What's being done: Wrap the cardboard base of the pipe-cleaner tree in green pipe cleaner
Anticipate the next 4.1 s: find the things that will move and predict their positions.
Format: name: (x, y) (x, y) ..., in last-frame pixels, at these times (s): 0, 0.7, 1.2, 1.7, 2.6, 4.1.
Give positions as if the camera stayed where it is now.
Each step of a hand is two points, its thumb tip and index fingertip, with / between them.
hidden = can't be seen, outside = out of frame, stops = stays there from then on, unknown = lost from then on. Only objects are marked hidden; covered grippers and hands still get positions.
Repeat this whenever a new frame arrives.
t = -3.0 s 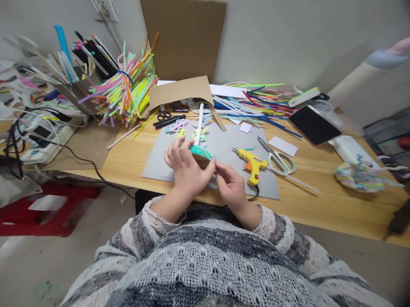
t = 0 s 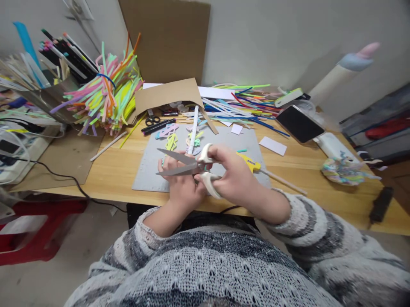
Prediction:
pipe-cleaner tree with green round base: (190, 152) (195, 164) stops
white-handled scissors: (195, 168) (220, 166) (221, 165) (220, 164) (234, 174) (222, 186)
left hand: (205, 174)/(198, 160) (206, 172)/(194, 158) (206, 172)/(195, 159) (205, 173)/(194, 159) (204, 173)/(194, 159) (201, 175)/(190, 156)
right hand: (202, 178)/(205, 166) (212, 174)/(219, 164) (211, 171)/(222, 164) (208, 168)/(223, 162) (216, 174)/(228, 169) (224, 191)/(235, 193)

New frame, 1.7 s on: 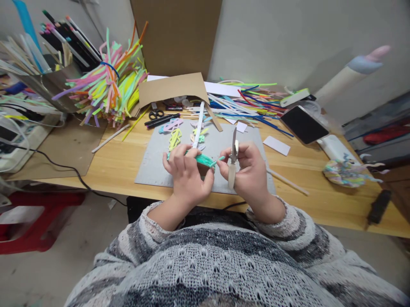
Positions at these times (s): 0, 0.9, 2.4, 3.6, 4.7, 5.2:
pipe-cleaner tree with green round base: (202, 159) (201, 159) (199, 158) (195, 157) (194, 157) (190, 157)
white-handled scissors: (233, 158) (244, 169) (227, 181) (211, 169) (246, 148) (268, 147)
left hand: (210, 169)/(201, 154) (209, 168)/(201, 154) (206, 170)/(196, 150) (206, 170)/(193, 149) (202, 169)/(188, 149) (194, 159)/(180, 147)
right hand: (216, 164)/(231, 158) (223, 170)/(235, 165) (228, 188)/(238, 190) (217, 173)/(220, 170) (235, 152)/(243, 155) (265, 149)/(279, 156)

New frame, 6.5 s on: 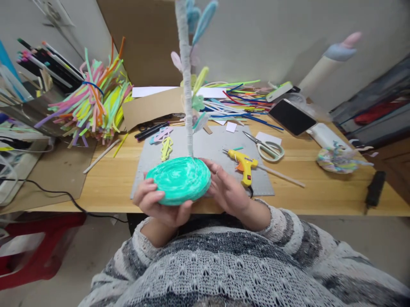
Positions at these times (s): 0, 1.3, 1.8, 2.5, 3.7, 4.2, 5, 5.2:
pipe-cleaner tree with green round base: (179, 179) (196, 173) (197, 177) (194, 171) (194, 170) (196, 170) (198, 173) (203, 169)
left hand: (190, 200)/(161, 191) (183, 185)/(191, 178) (186, 190)/(193, 187) (178, 184)/(185, 180) (180, 181)/(187, 178) (182, 181)/(190, 177) (190, 187)/(197, 180) (192, 188)/(195, 178)
right hand: (216, 165)/(199, 161) (217, 170)/(205, 166) (194, 184)/(199, 172) (204, 173)/(199, 159) (203, 176)/(194, 166) (211, 168)/(201, 164) (197, 185)/(196, 172) (208, 194)/(208, 185)

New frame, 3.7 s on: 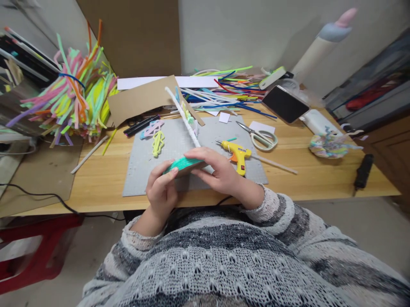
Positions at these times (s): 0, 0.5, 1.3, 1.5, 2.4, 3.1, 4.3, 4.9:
pipe-cleaner tree with green round base: (184, 164) (186, 163) (189, 166) (193, 162) (192, 162) (190, 160) (189, 171) (184, 167)
left hand: (172, 176)/(178, 172) (174, 175)/(180, 171) (182, 181)/(188, 174) (184, 182)/(185, 172) (180, 176)/(183, 175) (179, 174)/(181, 172) (182, 175)/(188, 168) (181, 182)/(191, 168)
right hand: (194, 169)/(184, 160) (201, 160)/(191, 157) (189, 179)/(186, 165) (199, 186)/(198, 178) (224, 153)/(225, 162) (204, 161)/(199, 163) (196, 170)/(188, 169) (196, 164)/(189, 165)

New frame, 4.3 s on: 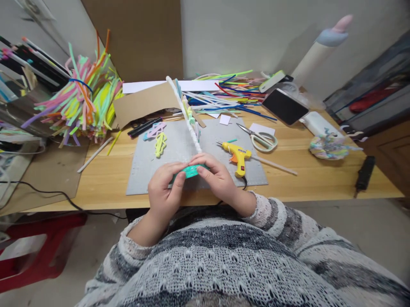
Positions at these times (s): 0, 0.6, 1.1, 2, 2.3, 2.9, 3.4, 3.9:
pipe-cleaner tree with green round base: (190, 171) (185, 166) (185, 165) (188, 162) (185, 165) (186, 167) (184, 169) (192, 187)
left hand: (183, 174)/(189, 167) (182, 181)/(191, 167) (184, 178)/(197, 168) (185, 172)/(187, 171) (182, 175)/(183, 174) (178, 168)/(182, 164) (179, 175)/(183, 167) (179, 191)/(189, 178)
right hand: (197, 169)/(189, 168) (196, 163)/(190, 165) (195, 162)/(189, 164) (197, 160)/(191, 160) (194, 164)/(187, 164) (212, 155)/(199, 152) (202, 161)/(196, 157) (205, 161)/(205, 153)

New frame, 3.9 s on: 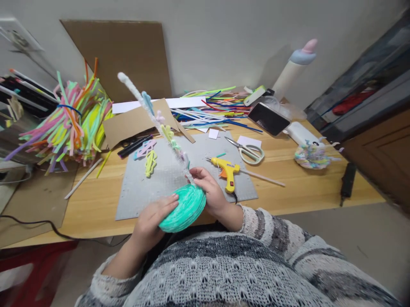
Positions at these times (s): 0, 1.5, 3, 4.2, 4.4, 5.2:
pipe-cleaner tree with green round base: (183, 207) (183, 168) (182, 172) (187, 168) stops
yellow hot glue gun: (227, 171) (239, 178) (57, 199) stops
left hand: (168, 213)/(177, 201) (197, 202)/(201, 184) (126, 205)/(119, 186) (189, 191)/(186, 161) (189, 190)/(187, 163) (187, 181)/(186, 175)
right hand: (193, 181)/(193, 173) (239, 201)/(246, 206) (219, 168)/(210, 155) (193, 187)/(186, 161) (193, 190)/(186, 163) (192, 191)/(187, 164)

